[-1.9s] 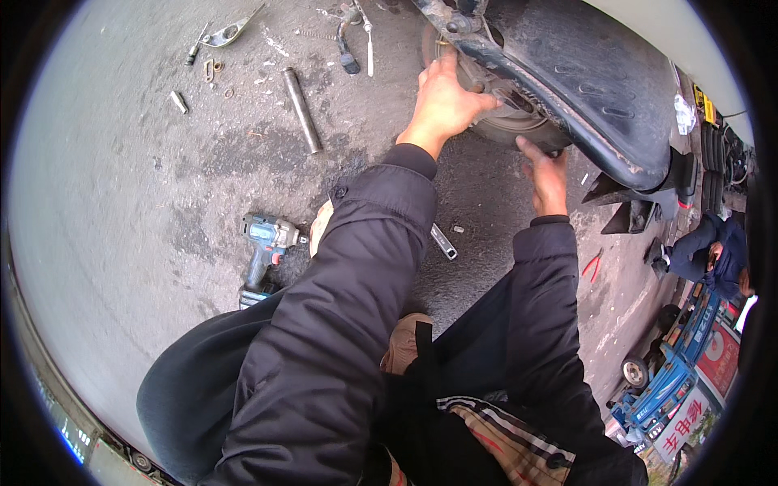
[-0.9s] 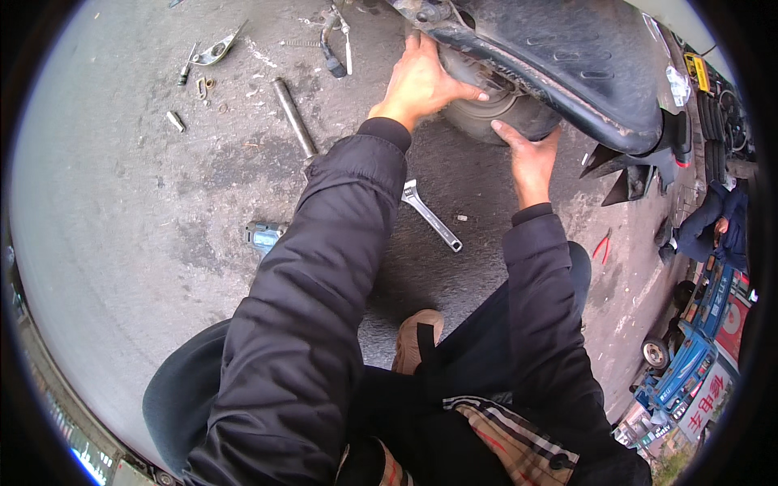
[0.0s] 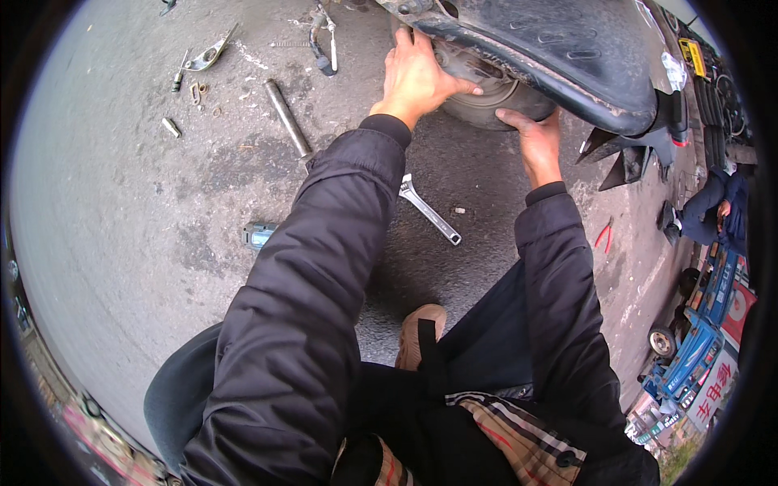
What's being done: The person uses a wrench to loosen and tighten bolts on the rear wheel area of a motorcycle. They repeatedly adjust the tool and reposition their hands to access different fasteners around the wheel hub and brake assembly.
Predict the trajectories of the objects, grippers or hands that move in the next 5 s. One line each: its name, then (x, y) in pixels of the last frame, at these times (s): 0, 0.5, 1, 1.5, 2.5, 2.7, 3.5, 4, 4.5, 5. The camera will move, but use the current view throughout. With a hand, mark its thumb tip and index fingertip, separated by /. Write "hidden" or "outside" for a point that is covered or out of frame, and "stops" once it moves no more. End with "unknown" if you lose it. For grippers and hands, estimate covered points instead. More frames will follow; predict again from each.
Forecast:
scooter rear wheel with drum brake hub: (477, 78) (469, 74) (466, 70) (464, 68) (463, 66) (465, 65) (467, 70) (474, 79) stops
left hand: (473, 89)/(420, 34) (464, 86)/(408, 31) (455, 82)/(393, 19) (458, 79)/(409, 26) (463, 78)/(404, 21) (461, 80)/(402, 22) (454, 80)/(407, 37) (451, 83)/(418, 40) (481, 113)/(434, 63) (475, 109)/(425, 58)
right hand: (500, 112)/(530, 87) (493, 106)/(533, 85) (491, 102)/(512, 79) (492, 97)/(511, 73) (493, 96)/(512, 75) (496, 98)/(509, 79) (510, 102)/(521, 85) (513, 113)/(537, 93) (529, 117)/(546, 100) (504, 85)/(509, 86)

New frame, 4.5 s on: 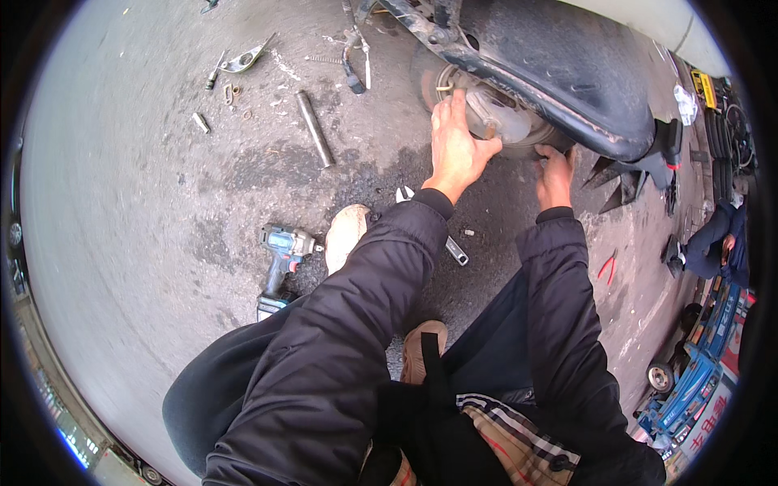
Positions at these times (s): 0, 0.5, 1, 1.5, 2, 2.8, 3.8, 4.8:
right hand: (540, 146)/(557, 132) (518, 115)/(523, 116) (566, 148)/(568, 147) (533, 142)/(553, 128) (540, 132)/(565, 120) (538, 138)/(560, 127) (519, 117)/(536, 116) (525, 124)/(532, 123)

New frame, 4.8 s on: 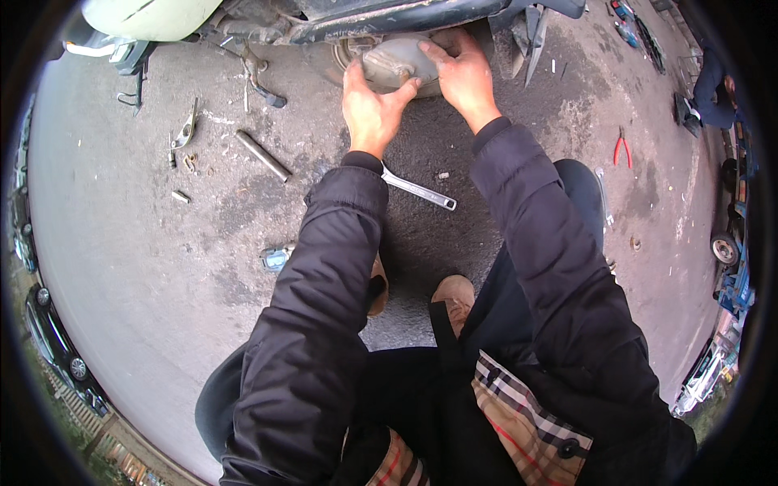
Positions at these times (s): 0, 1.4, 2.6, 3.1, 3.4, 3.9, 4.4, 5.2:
scooter rear wheel with drum brake hub: (399, 63) (406, 63) stops
silver adjustable wrench: (413, 188) (450, 138) (442, 96) (443, 101) (437, 99) (439, 99) (435, 94) (459, 104)
left hand: (416, 83)/(356, 59) (353, 61)/(352, 70) (355, 60)/(380, 102) (358, 72)/(407, 96) (365, 64)/(381, 82) (364, 57)/(375, 74) (350, 59)/(367, 71) (354, 59)/(390, 83)
right hand: (425, 47)/(437, 41) (474, 162)/(486, 168) (463, 113)/(488, 122) (458, 120)/(479, 133) (454, 120)/(475, 133) (459, 121)/(485, 134) (461, 113)/(486, 122) (481, 128)/(507, 140)

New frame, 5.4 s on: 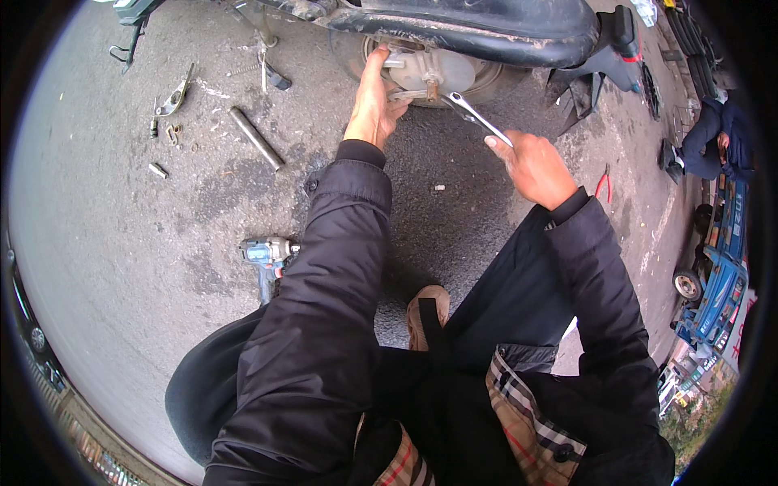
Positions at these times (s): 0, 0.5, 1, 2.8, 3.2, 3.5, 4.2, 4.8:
silver adjustable wrench: (479, 119) (461, 117) (456, 118) stops
left hand: (383, 48)/(384, 66) (384, 49)/(383, 74) (382, 55)/(398, 88) (370, 59)/(411, 78) (371, 53)/(401, 76) (368, 62)/(413, 78) (367, 66)/(410, 75) (397, 94)/(425, 92)
right hand: (490, 140)/(512, 157) (467, 134)/(479, 151) (459, 136)/(474, 155) (466, 141)/(484, 162) (463, 143)/(484, 164) (458, 141)/(479, 164) stops

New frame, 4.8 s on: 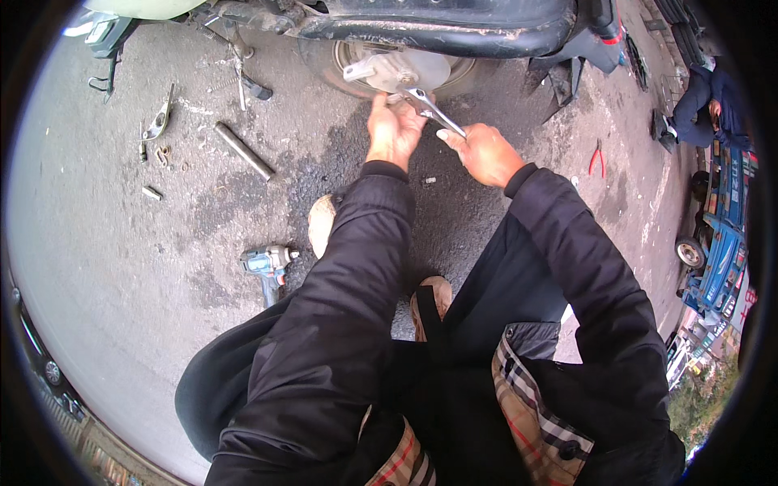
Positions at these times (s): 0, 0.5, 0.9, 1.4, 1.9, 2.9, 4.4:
silver adjustable wrench: (438, 114) (437, 111) (435, 101) (436, 97) (434, 100) (435, 104) (437, 115)
left hand: (379, 91)/(406, 86) (366, 88)/(391, 93) (342, 68)/(364, 84) (347, 72)/(368, 87) (351, 64)/(366, 76) (340, 57)/(355, 65) (349, 51)/(363, 74)
right hand: (445, 135)/(463, 154) (443, 132)/(466, 152) (451, 119)/(472, 139) (457, 115)/(476, 133) (450, 117)/(459, 130) (450, 122)/(478, 140) (451, 135)/(478, 150)

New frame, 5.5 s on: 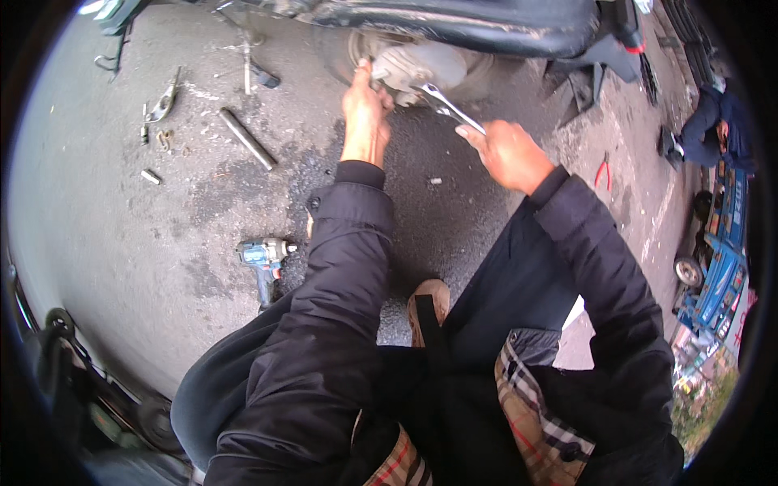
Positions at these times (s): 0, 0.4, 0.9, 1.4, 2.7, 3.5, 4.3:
right hand: (462, 134)/(490, 154) (466, 131)/(493, 147) (462, 136)/(490, 150) (470, 128)/(495, 138) (449, 137)/(464, 157) (456, 132)/(488, 149) (452, 136)/(481, 156)

